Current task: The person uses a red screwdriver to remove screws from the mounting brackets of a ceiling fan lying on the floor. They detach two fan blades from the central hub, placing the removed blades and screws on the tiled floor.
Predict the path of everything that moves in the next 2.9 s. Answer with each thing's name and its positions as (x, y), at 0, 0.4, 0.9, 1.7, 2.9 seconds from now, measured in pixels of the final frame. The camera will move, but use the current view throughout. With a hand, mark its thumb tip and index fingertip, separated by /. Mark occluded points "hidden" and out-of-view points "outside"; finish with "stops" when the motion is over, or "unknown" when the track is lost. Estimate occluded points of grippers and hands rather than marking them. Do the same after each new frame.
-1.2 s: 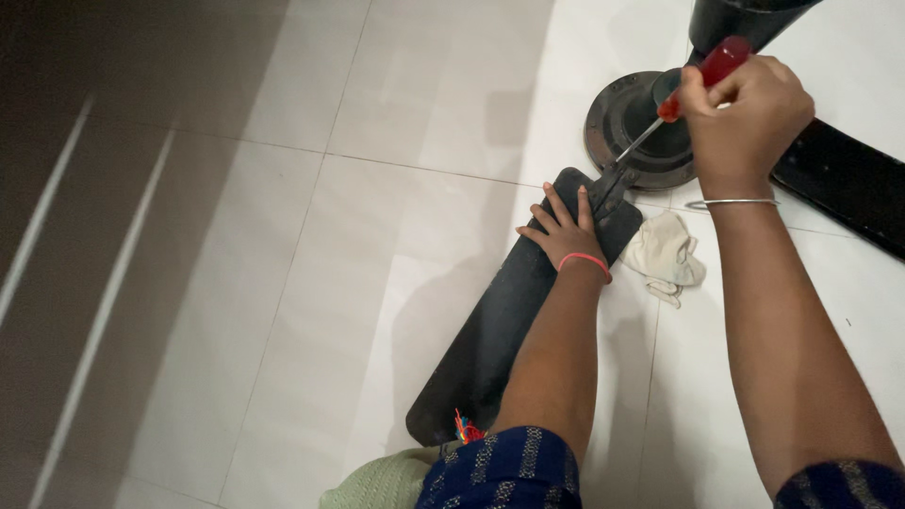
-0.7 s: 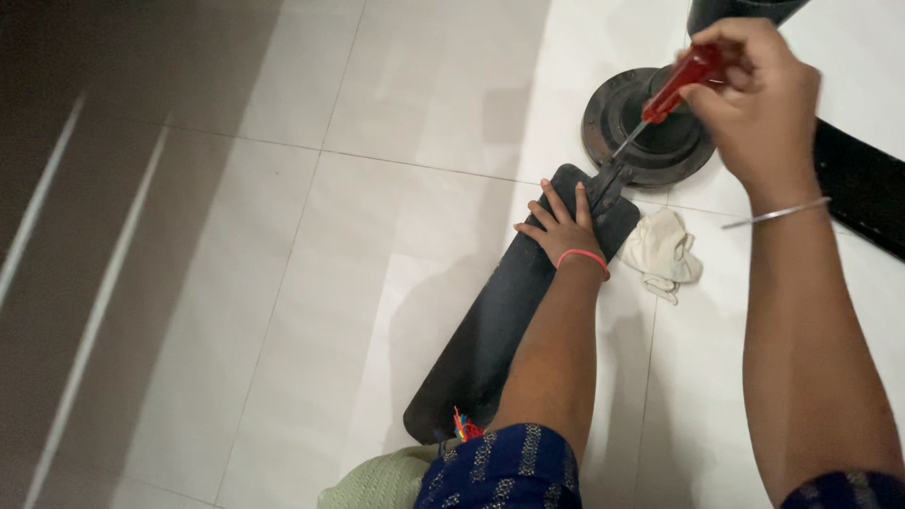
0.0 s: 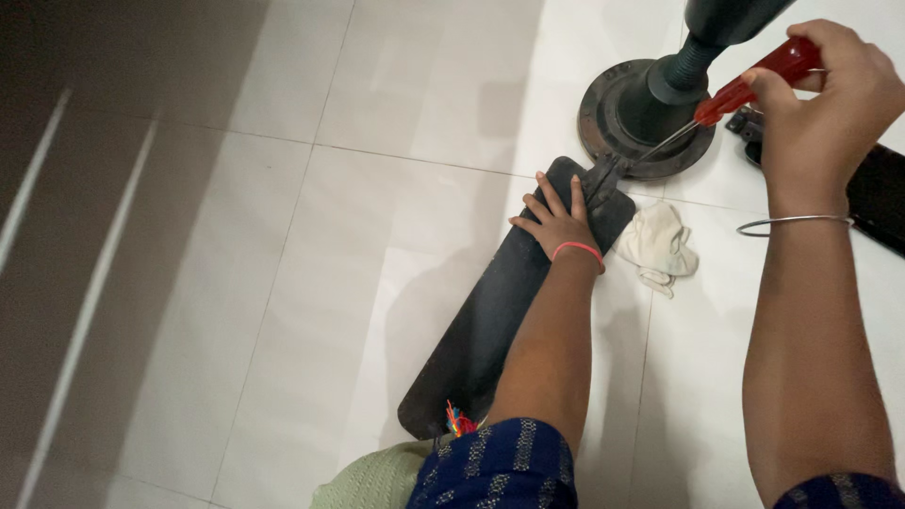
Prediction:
red-handled screwdriver: (721, 103) (719, 107) (725, 109) (723, 111) (673, 122)
right hand: (762, 86)/(792, 48) (757, 86)/(791, 59) (770, 96)/(804, 66) (774, 94)/(812, 56) (706, 106)/(714, 73)

